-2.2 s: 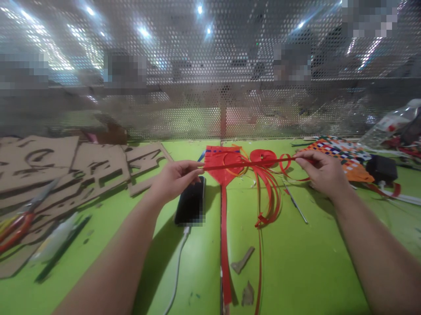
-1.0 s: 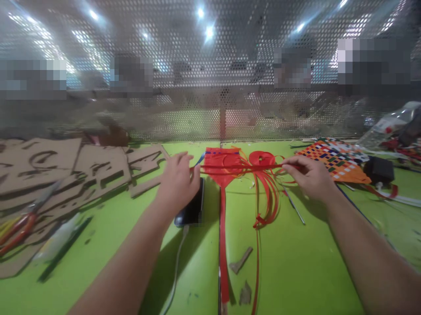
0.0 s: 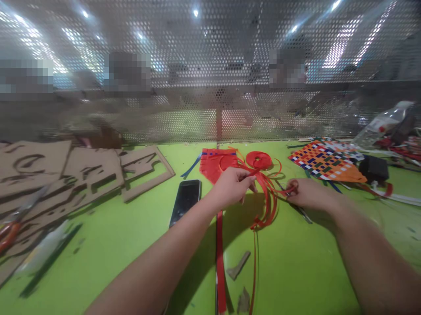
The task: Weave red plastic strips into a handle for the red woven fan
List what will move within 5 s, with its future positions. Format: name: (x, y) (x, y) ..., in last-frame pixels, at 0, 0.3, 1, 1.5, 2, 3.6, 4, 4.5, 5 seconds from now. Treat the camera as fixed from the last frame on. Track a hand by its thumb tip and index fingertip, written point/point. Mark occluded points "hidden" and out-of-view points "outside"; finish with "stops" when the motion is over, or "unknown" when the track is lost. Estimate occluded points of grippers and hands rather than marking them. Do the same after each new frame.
red plastic strips: (250, 176) (250, 177) (253, 176) (251, 176) (250, 176) (224, 207) (229, 213) (230, 217) (231, 219)
slim metal craft knife: (300, 210) (311, 194) (272, 173) (273, 174) (274, 183) (274, 181) (272, 175) (272, 171) (273, 170)
left hand: (258, 178)/(256, 192) (255, 176)/(256, 185) (260, 174)/(259, 183) (259, 173)/(262, 181) (258, 175)/(263, 180) (261, 166)/(250, 182) (259, 171)/(251, 182) stops
right hand: (286, 200)/(291, 200) (291, 183)/(298, 189) (271, 171)/(262, 170) (272, 173)/(263, 167) (270, 181)/(259, 166) (264, 185)/(252, 174) (264, 179)/(256, 162) (267, 179)/(258, 164) (268, 177)/(258, 164)

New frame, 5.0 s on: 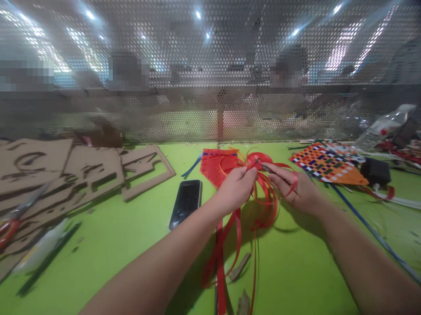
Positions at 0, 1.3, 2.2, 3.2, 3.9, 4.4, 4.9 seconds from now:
red plastic strips: (232, 220) (235, 224) (231, 223) (221, 217) (225, 222) (220, 221) (216, 217)
slim metal craft knife: (274, 171) (273, 174) (275, 173) (281, 178) (272, 177) (270, 176) (293, 164)
left hand: (259, 169)/(249, 183) (258, 171)/(250, 186) (255, 169)/(247, 185) (254, 167)/(235, 181) (262, 175)/(245, 191) (256, 175)/(242, 189) (246, 171)/(233, 178)
right hand: (268, 179)/(259, 165) (269, 179)/(258, 165) (270, 179)/(259, 165) (277, 182)/(263, 173) (269, 184)/(255, 173) (269, 184)/(256, 171) (287, 166)/(280, 155)

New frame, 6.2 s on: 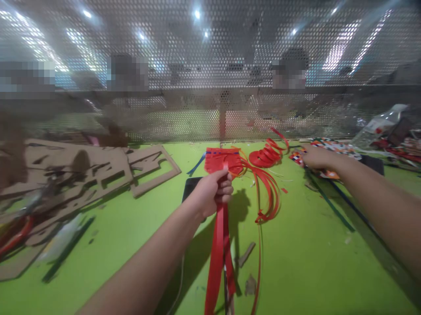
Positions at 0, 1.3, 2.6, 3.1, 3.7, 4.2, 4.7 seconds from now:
red plastic strips: (220, 229) (232, 233) (236, 212) (241, 208) stops
left hand: (228, 171)/(227, 179) (258, 206)/(243, 211) (246, 213)/(238, 213) (247, 215)/(242, 212) (246, 212)/(238, 216) (245, 211)/(240, 210) (243, 210)/(248, 211)

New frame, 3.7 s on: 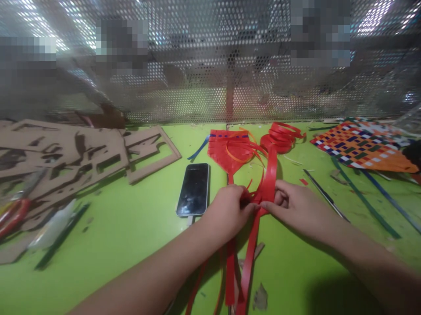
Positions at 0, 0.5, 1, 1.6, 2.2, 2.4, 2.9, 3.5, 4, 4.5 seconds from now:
red plastic strips: (250, 199) (251, 200) (253, 199) (252, 202) (252, 197) (252, 197) (269, 180) (268, 187) (282, 169) (283, 177)
left hand: (256, 205)/(246, 209) (254, 204)/(249, 202) (252, 203)/(258, 203) (249, 206)/(252, 207) (253, 204)/(249, 208) (255, 204)/(248, 209) (256, 205)/(245, 212) (258, 206)/(250, 206) (258, 195)/(254, 188) (264, 200)/(263, 202)
right hand: (263, 204)/(274, 206) (266, 204)/(276, 193) (265, 203)/(267, 172) (264, 205)/(257, 194) (256, 202)/(249, 198) (258, 195)/(254, 198) (285, 174)/(277, 167) (278, 174)/(273, 177) (324, 141)/(327, 143) (298, 165)/(289, 164)

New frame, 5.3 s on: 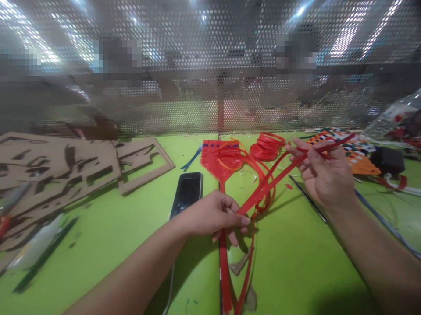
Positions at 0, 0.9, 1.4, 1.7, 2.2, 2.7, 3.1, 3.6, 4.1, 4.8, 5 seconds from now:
red plastic strips: (276, 177) (276, 154) (267, 175) (271, 174) (268, 170) (265, 172) (260, 178) (259, 175) stops
left hand: (257, 224)/(244, 232) (250, 206)/(244, 208) (235, 191)/(238, 176) (243, 198)/(237, 203) (238, 199)/(228, 211) (233, 203)/(213, 216) (231, 212)/(213, 226) (230, 204)/(222, 220) (223, 205)/(226, 207) (225, 211)/(222, 219) (227, 211)/(214, 219)
right hand: (306, 151)/(316, 147) (311, 147)/(317, 146) (310, 150)/(307, 153) (312, 147)/(314, 147) (309, 148)/(317, 139) (306, 151)/(313, 149) (301, 152)/(307, 151) (294, 155)/(299, 155) (294, 156)/(298, 154) (301, 153)/(310, 150) (301, 152)/(309, 148)

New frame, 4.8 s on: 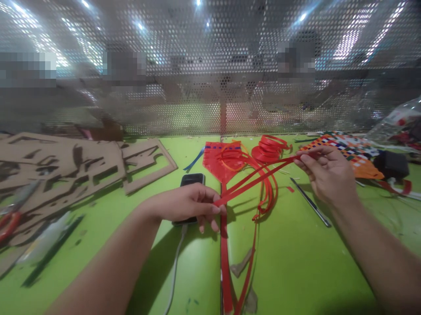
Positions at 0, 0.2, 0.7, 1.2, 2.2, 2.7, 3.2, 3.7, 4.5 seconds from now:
red plastic strips: (259, 176) (258, 175) (263, 173) (263, 169) (253, 165) (263, 166) (267, 167) (262, 132) (261, 180)
left hand: (227, 212)/(224, 220) (229, 211)/(216, 219) (225, 195)/(221, 209) (222, 187)/(222, 196) (209, 177)/(203, 181) (219, 179)/(213, 183) (224, 181)/(217, 189) (244, 181)/(236, 189) (260, 199)/(256, 201)
right hand: (302, 156)/(312, 153) (302, 155)/(311, 151) (310, 151)/(309, 149) (310, 151)/(311, 150) (298, 157)/(298, 155) (310, 152)/(314, 149) (316, 151)/(322, 147) (268, 182)/(264, 177) (255, 199)/(259, 214)

